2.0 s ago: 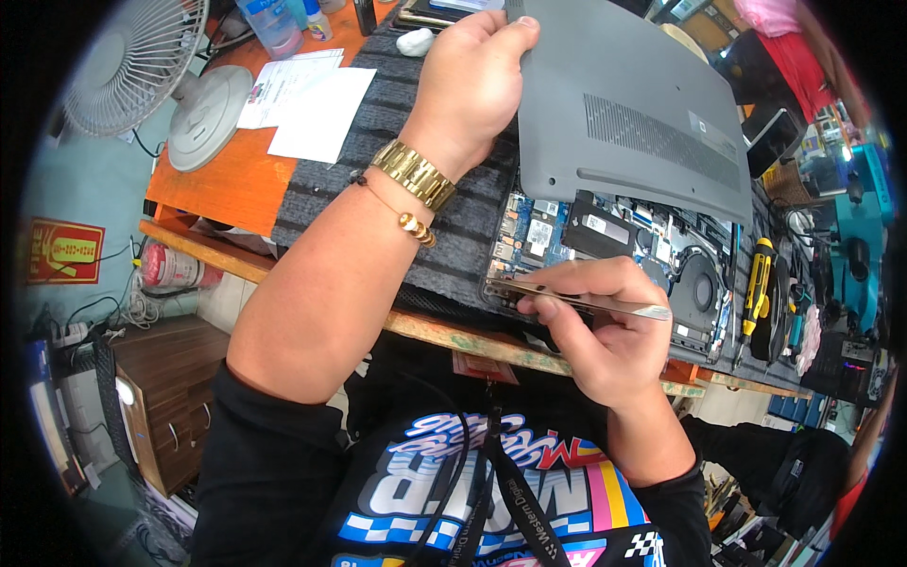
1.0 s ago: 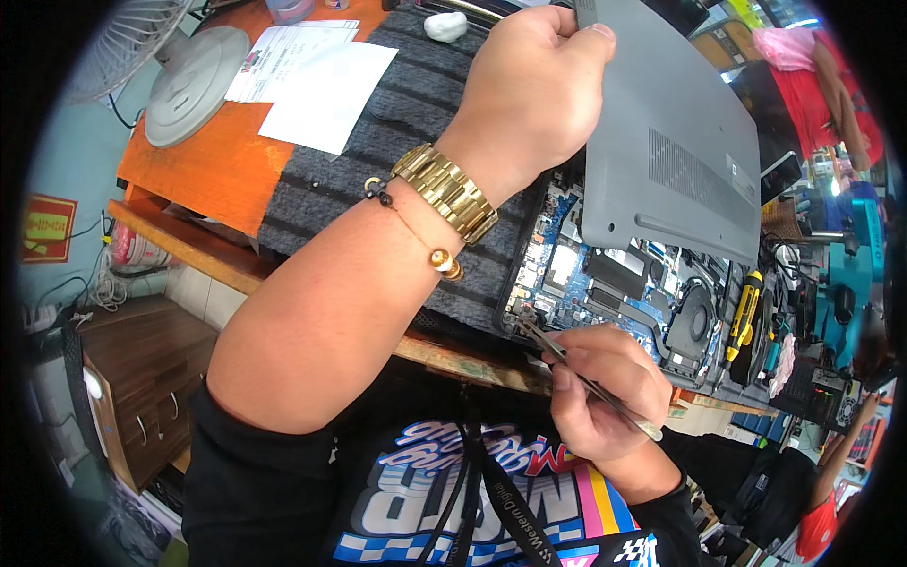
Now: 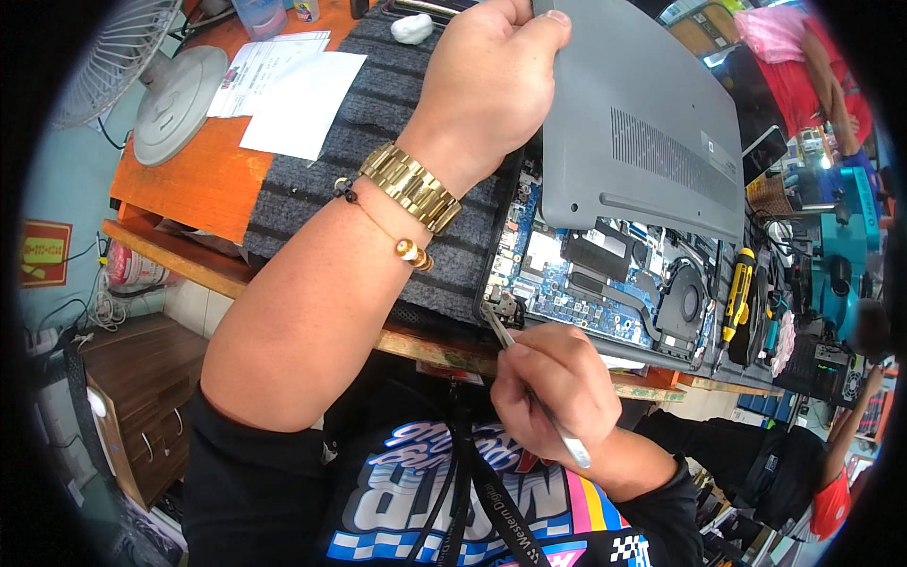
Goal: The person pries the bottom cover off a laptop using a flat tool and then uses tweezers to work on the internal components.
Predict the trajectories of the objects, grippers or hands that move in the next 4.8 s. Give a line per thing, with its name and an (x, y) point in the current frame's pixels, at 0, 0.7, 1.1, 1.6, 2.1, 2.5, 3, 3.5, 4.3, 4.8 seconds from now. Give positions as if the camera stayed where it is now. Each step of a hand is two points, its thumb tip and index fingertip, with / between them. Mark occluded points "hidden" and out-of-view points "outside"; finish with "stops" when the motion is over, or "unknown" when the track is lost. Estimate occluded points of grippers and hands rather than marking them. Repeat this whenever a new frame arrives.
metal tweezers: (536, 390) (519, 392) (504, 394) (502, 383) (518, 396) (559, 378) (559, 375) (555, 387) (581, 379) (593, 367)
left hand: (566, 22)/(576, 46) (570, 18)/(582, 41) (571, 19)/(589, 38) (572, 20)/(586, 40) (571, 19)/(590, 36) (571, 16)/(590, 33) (569, 16)/(587, 34) (567, 20)/(579, 39) (578, 16)/(591, 35) (575, 14)/(587, 33)
right hand: (498, 365)/(506, 346) (504, 387)/(502, 352) (493, 381)/(489, 351) (491, 361)/(493, 365) (496, 377)/(502, 367) (521, 359)/(537, 344) (521, 350)/(537, 337) (520, 367)/(531, 357) (546, 375)/(553, 364) (570, 365)/(577, 356)

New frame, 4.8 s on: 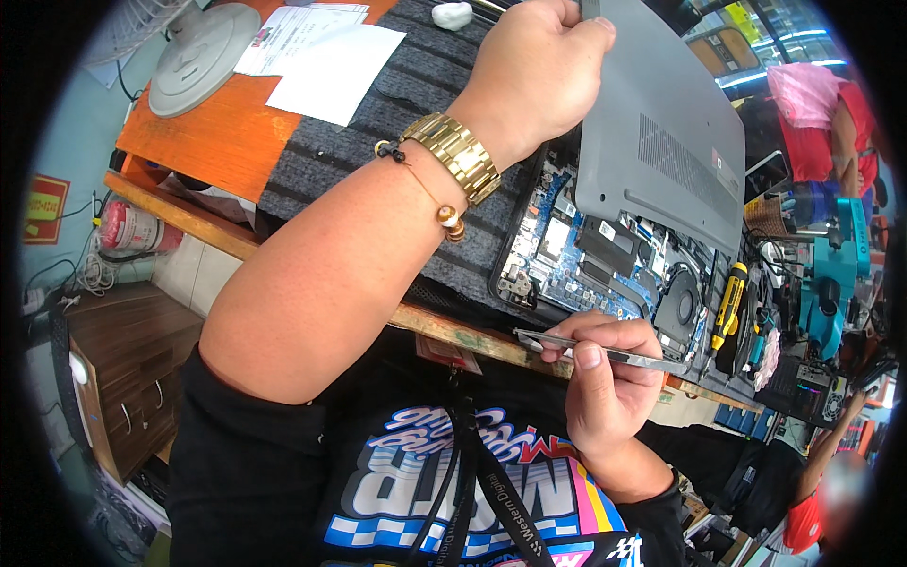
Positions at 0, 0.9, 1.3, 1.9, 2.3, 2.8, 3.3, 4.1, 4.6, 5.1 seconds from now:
gray laptop bottom cover: (667, 126) (663, 125) (666, 122) (668, 124) (668, 116) (677, 134) (664, 152) (692, 223) (701, 229) (728, 227)
metal tweezers: (602, 353) (603, 342) (591, 330) (597, 380) (643, 393) (746, 338) (733, 332) hidden hidden hidden
left hand: (615, 25)/(622, 44) (608, 22)/(616, 43) (612, 24)/(617, 45) (610, 26)/(615, 46) (607, 19)/(613, 42) (576, 11)/(582, 15) (542, 3)/(563, 16) (584, 58)/(588, 84) (621, 59)/(572, 65) (651, 41)/(600, 37)
right hand: (580, 350)/(587, 342) (566, 336)/(598, 321) (550, 319)/(581, 306) (554, 371)/(578, 355) (632, 394)/(634, 385) (747, 352)/(730, 372) (720, 346)/(719, 357) (750, 310)/(741, 290) (756, 317)/(746, 294) (780, 319)/(770, 295)

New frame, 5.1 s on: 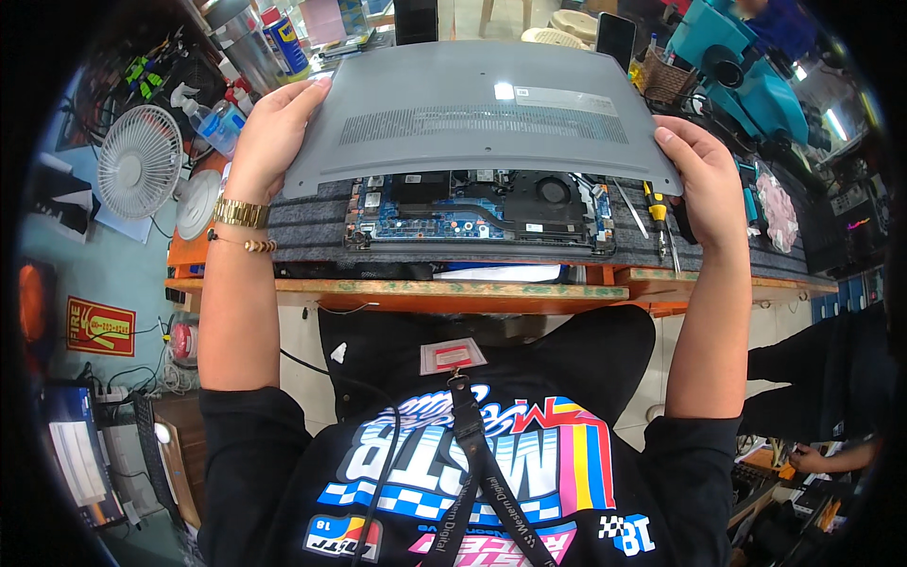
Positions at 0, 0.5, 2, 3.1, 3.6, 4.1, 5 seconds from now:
gray laptop bottom cover: (483, 105) (470, 121) (484, 174) (573, 40) (600, 40) (604, 41) (477, 166)
left hand: (325, 81)/(335, 90) (336, 105)/(334, 104) (372, 164)/(367, 157) outside outside outside (357, 202)/(359, 162)
right hand: (661, 127)/(645, 121) (638, 150)/(633, 142) (617, 198)/(620, 190) (660, 142)/(638, 153) (650, 152)/(628, 155) (653, 151)/(627, 160) (619, 196)/(625, 182)

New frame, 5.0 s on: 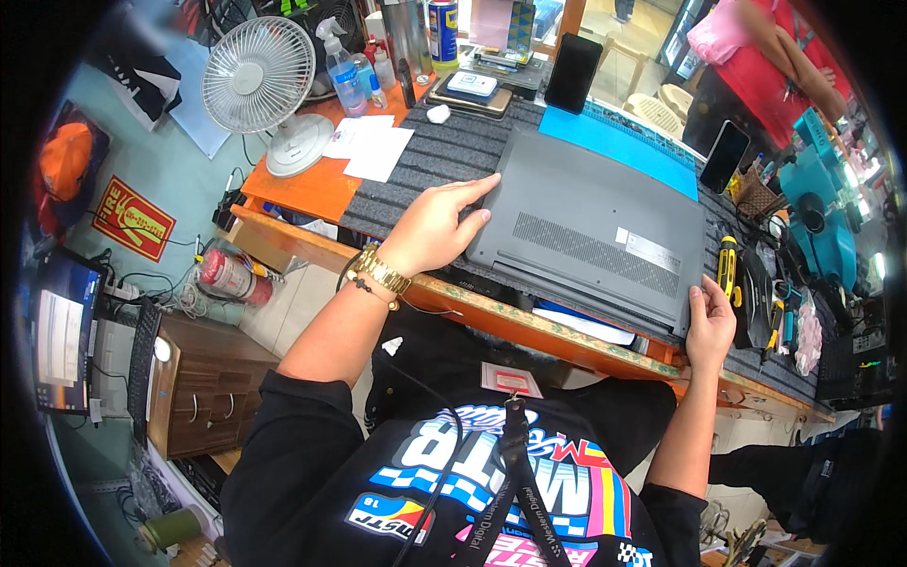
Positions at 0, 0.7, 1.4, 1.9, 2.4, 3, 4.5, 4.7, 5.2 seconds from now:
gray laptop bottom cover: (597, 224) (598, 234) (598, 237) (594, 230) (596, 233) (595, 234) (643, 232) (652, 248) (660, 260)
gray laptop: (594, 230) (594, 230) (594, 230) (594, 230) (594, 230) (594, 230) (664, 230) (675, 244) (687, 257)
left hand: (486, 215)/(498, 178) (489, 229)/(484, 185) (552, 251)/(533, 185) (582, 266)/(557, 198) (550, 230)/(516, 175) (543, 230)/(498, 162) (565, 187)/(575, 128) (585, 198)/(577, 147) (652, 228)/(658, 209)
right hand: (694, 289)/(701, 277) (678, 297)/(695, 288) (592, 277)/(622, 235) (637, 291)/(663, 241) (656, 301)/(676, 255) (643, 283)/(690, 250) (737, 271)/(770, 251) (733, 275)/(770, 263) (689, 255)/(708, 234)

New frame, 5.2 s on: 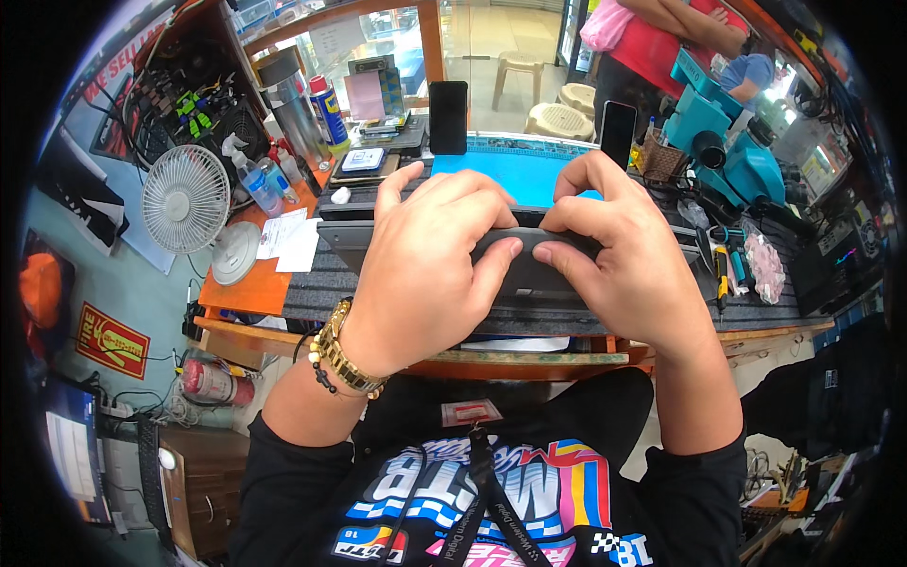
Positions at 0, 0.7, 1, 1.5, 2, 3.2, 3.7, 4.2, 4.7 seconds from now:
gray laptop bottom cover: (522, 271) (496, 262) (495, 262) (484, 268) (496, 258) (510, 242) (527, 251) (522, 245) (518, 266)
gray laptop: (522, 264) (496, 253) (495, 253) (481, 258) (492, 250) (508, 242) (523, 255) (519, 250) (518, 269)
left hand: (504, 246)/(501, 228) (383, 242)/(369, 222) (355, 236)/(352, 221) (334, 230)/(364, 212) (352, 242)/(357, 223) (367, 216)/(395, 216) (406, 263)/(424, 212) (406, 290)/(423, 233) (370, 277)/(393, 259)
right hand: (553, 255)/(563, 228) (622, 259)/(635, 238) (641, 261)/(652, 243) (696, 262)/(676, 250) (701, 266)/(694, 240) (665, 241)/(639, 231) (643, 248)/(618, 255) (642, 248)/(618, 252) (669, 225)/(642, 233)

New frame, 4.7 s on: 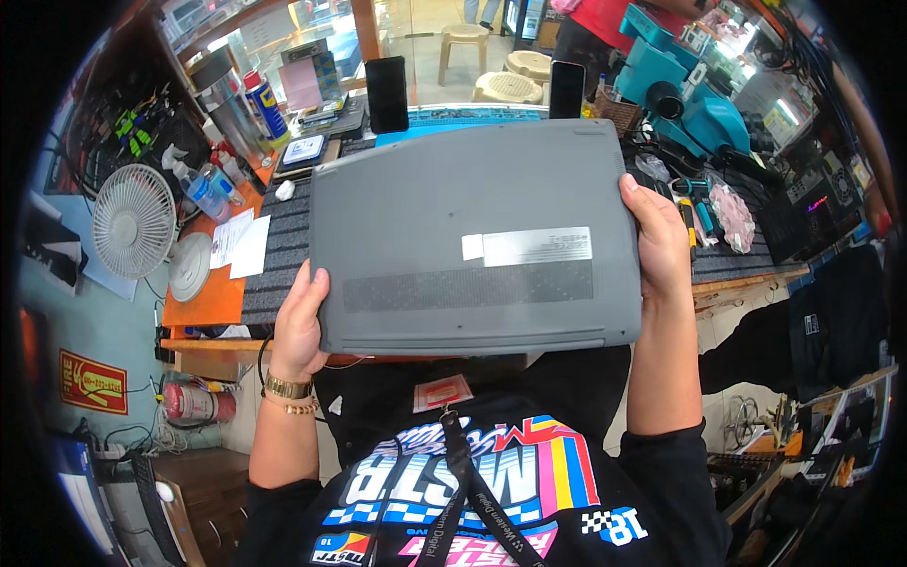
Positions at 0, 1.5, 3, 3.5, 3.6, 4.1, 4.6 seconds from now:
gray laptop bottom cover: (468, 238) (446, 178) (470, 117) (459, 109) (450, 107) (446, 126) (440, 108)
gray laptop: (468, 241) (449, 183) (471, 122) (461, 114) (452, 113) (455, 135) (449, 118)
left hand: (318, 271)/(340, 248) (268, 274)/(293, 244) (295, 255)/(322, 211) (306, 243)/(343, 210) (307, 238)/(346, 206) (325, 237)/(361, 221) (299, 252)/(330, 219)
right hand: (627, 178)/(598, 190) (627, 228)/(609, 167) (428, 312)/(424, 277) (402, 307)/(401, 273) (421, 270)/(417, 234) (510, 132)/(491, 117) (647, 82)/(578, 130)

